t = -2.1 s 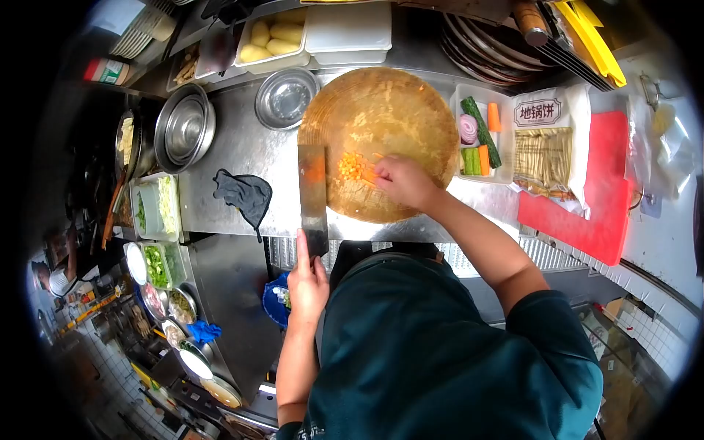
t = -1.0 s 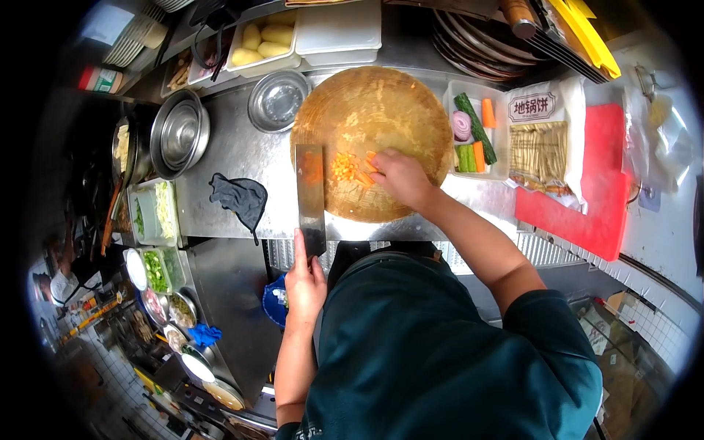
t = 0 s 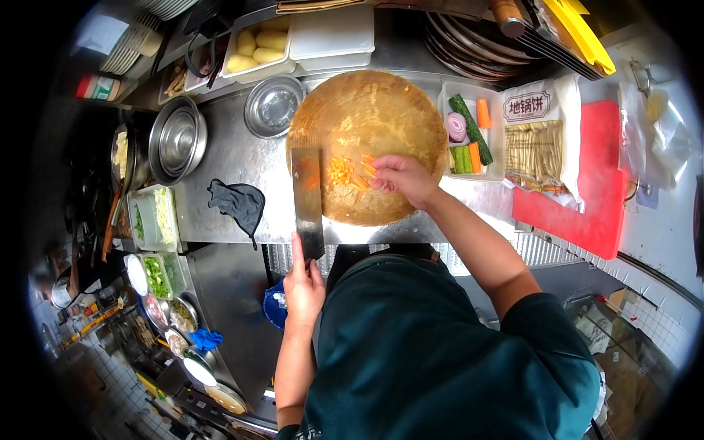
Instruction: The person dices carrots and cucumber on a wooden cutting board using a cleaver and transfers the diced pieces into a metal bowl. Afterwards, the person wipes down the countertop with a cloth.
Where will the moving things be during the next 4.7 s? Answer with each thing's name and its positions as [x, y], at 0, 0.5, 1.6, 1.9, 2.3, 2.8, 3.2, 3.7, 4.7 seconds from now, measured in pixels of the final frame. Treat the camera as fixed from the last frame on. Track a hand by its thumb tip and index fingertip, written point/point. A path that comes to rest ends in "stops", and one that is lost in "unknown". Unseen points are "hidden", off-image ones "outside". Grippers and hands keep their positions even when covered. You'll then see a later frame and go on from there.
steel cleaver with wooden handle: [308, 209] [309, 209] [305, 210] [292, 222] [280, 230] [294, 217] [305, 216] [312, 215] [351, 189]
bunch of carrot strips: [368, 166] [370, 165] [371, 163] [371, 163] [371, 163] [373, 159] [371, 164] [361, 182] [359, 185]
left hand: [313, 262]/[289, 233] [312, 264]/[291, 233] [309, 265]/[289, 234] [308, 274]/[285, 243] [298, 277]/[270, 255] [303, 267]/[278, 241] [311, 267]/[288, 239] [317, 269]/[295, 240] [333, 260]/[340, 219]
right hand: [376, 172]/[371, 170] [378, 170]/[374, 166] [406, 153]/[403, 150] [328, 199]/[325, 187] [309, 242]/[305, 236] [381, 160]/[381, 155] [375, 174]/[377, 170] [361, 193]/[360, 170] [366, 199]/[361, 193]

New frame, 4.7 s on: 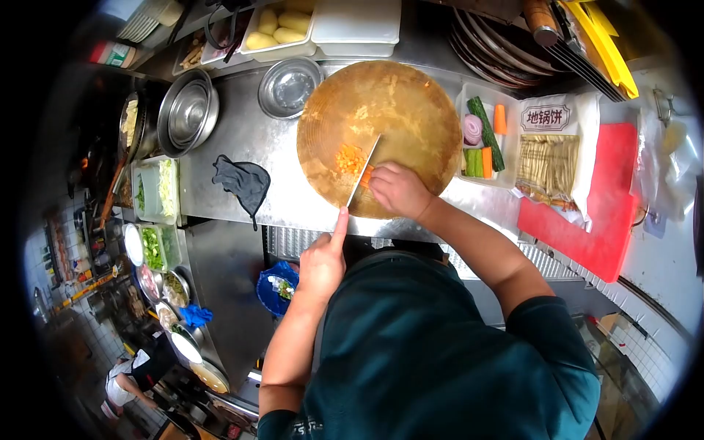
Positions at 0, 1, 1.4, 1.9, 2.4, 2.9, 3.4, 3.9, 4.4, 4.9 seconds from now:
steel cleaver with wooden handle: [360, 179] [372, 179] [369, 181] [374, 181] [369, 177] [360, 178] [357, 177] [350, 200] [327, 220] [312, 198]
bunch of carrot strips: [367, 176] hidden hidden [381, 180] hidden hidden hidden hidden hidden hidden
left hand: [333, 249]/[345, 208] [341, 249]/[353, 206] [339, 250]/[351, 207] [343, 249]/[355, 208] [347, 242]/[350, 202] [344, 243]/[338, 206] [338, 246]/[338, 206] [330, 252]/[339, 219] [302, 272]/[310, 241] [314, 243]/[291, 216]
right hand: [373, 190]/[369, 184] [378, 189]/[378, 186] [380, 190]/[378, 186] [395, 193]/[395, 190] [392, 175]/[395, 174] [406, 169]/[410, 170] [460, 77]/[463, 76] [385, 166]/[375, 139] [366, 187]/[356, 153] [342, 172]/[349, 135]

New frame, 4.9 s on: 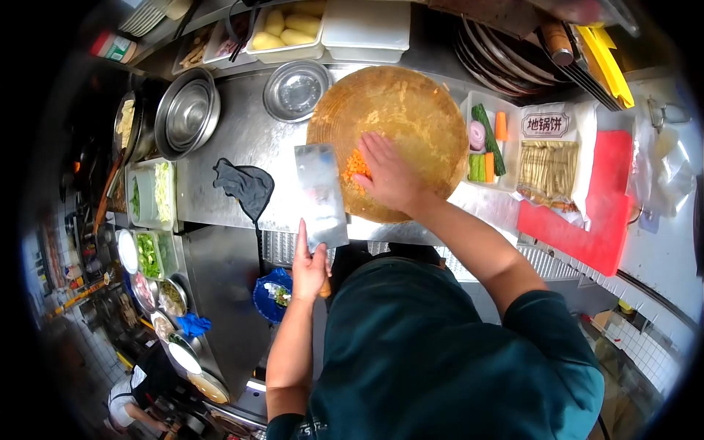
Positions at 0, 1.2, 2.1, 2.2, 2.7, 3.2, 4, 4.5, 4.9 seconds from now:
steel cleaver with wooden handle: [322, 202] [429, 152] [360, 138] [354, 138] [352, 136] [349, 137] [349, 136] [353, 132] [353, 132]
pile of diced carrot: [355, 169] hidden [436, 150] [439, 150] [452, 148] [451, 145] [456, 148] [446, 153] [440, 161]
left hand: [324, 248]/[300, 221] [415, 236]/[427, 185] [395, 185]/[390, 175] [390, 185]/[387, 179] [385, 177]/[383, 176] [388, 179]/[388, 174] [390, 180]/[385, 176] [453, 188]/[452, 182] [434, 160]/[436, 150]
right hand: [355, 177]/[362, 140] [439, 110]/[417, 98] [473, 133]/[438, 107] [478, 132]/[440, 106] [496, 132]/[452, 104] [489, 130]/[452, 103] [498, 136]/[456, 106] [486, 138]/[443, 113] [473, 142]/[435, 117]

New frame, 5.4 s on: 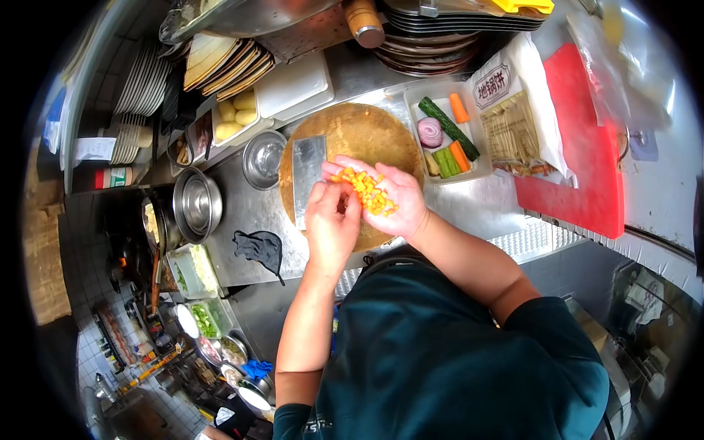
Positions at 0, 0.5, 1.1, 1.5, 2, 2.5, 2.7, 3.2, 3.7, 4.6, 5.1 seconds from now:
pile of diced carrot: [367, 191] [366, 192] [360, 192] [343, 207] [321, 226] [320, 237] [315, 236] [301, 240] [316, 242] [320, 222] [319, 218]
left hand: [352, 195]/[350, 188] [351, 196]/[348, 188] [311, 204]/[312, 201] [281, 317]/[281, 316] [291, 260]/[282, 253] [296, 266]/[293, 268] [282, 305]/[282, 307] [279, 318]/[279, 315] [305, 247]/[293, 235] [308, 225]/[301, 216] [305, 226]/[302, 218]

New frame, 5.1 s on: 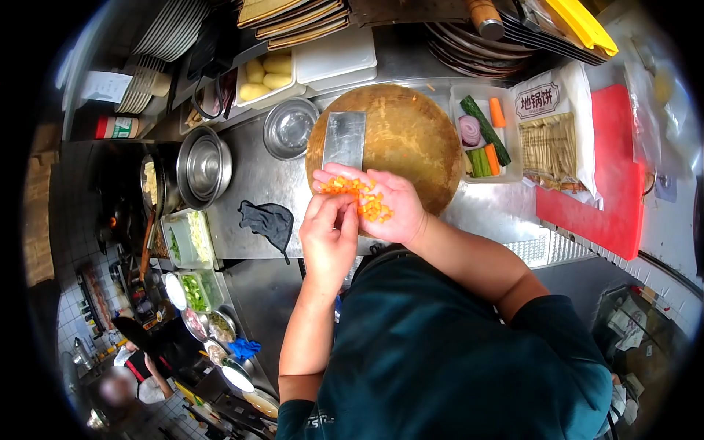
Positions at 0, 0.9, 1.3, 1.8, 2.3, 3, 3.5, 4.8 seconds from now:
pile of diced carrot: [363, 198] [360, 199] [360, 200] [358, 203] [360, 204] [303, 132] [292, 129] [292, 129]
left hand: [352, 204]/[351, 195] [334, 195]/[336, 190] [323, 197]/[330, 195] [325, 202]/[331, 203] [328, 204]/[331, 200] [298, 283]/[298, 284] [298, 297]/[300, 297] [310, 293]/[313, 291]
right hand: [370, 170]/[326, 167] [373, 171]/[328, 167] [373, 170]/[328, 168] [372, 173]/[326, 172] [371, 175]/[326, 174] [290, 116]/[284, 122] [273, 107]/[276, 102] [277, 114]/[276, 109]

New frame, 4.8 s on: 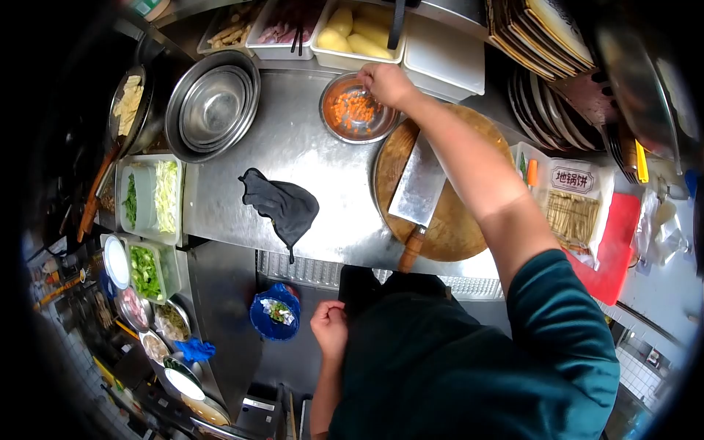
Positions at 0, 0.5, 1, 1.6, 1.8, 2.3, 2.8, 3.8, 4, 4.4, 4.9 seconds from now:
steel cleaver with wooden handle: [418, 187] [418, 187] [418, 177] [449, 167] [474, 181] [451, 218] [447, 217] [448, 217] [447, 217] [447, 217] [493, 212]
flat carrot slab: [521, 210] [521, 210] [521, 210] [521, 210] [521, 210] [522, 208] [550, 218] [568, 230] [569, 230] [559, 224] [567, 228]
left hand: [335, 307]/[343, 305] [397, 268]/[392, 246] [416, 251]/[408, 214] [438, 222]/[439, 200] [467, 239]/[467, 216] [441, 279]/[438, 256] [439, 275]/[437, 257] [440, 276]/[438, 256] [440, 276]/[438, 257] [439, 276]/[437, 257] [487, 271]/[486, 252]
right hand: [362, 83]/[359, 78] [515, 133]/[509, 111] [546, 223]/[547, 215] [536, 221]/[539, 214] [529, 215]/[531, 208] [524, 208]/[522, 201] [548, 226]/[553, 211] [555, 235]/[562, 223] [555, 235]/[563, 223] [546, 222]/[553, 208] [535, 217]/[541, 212]

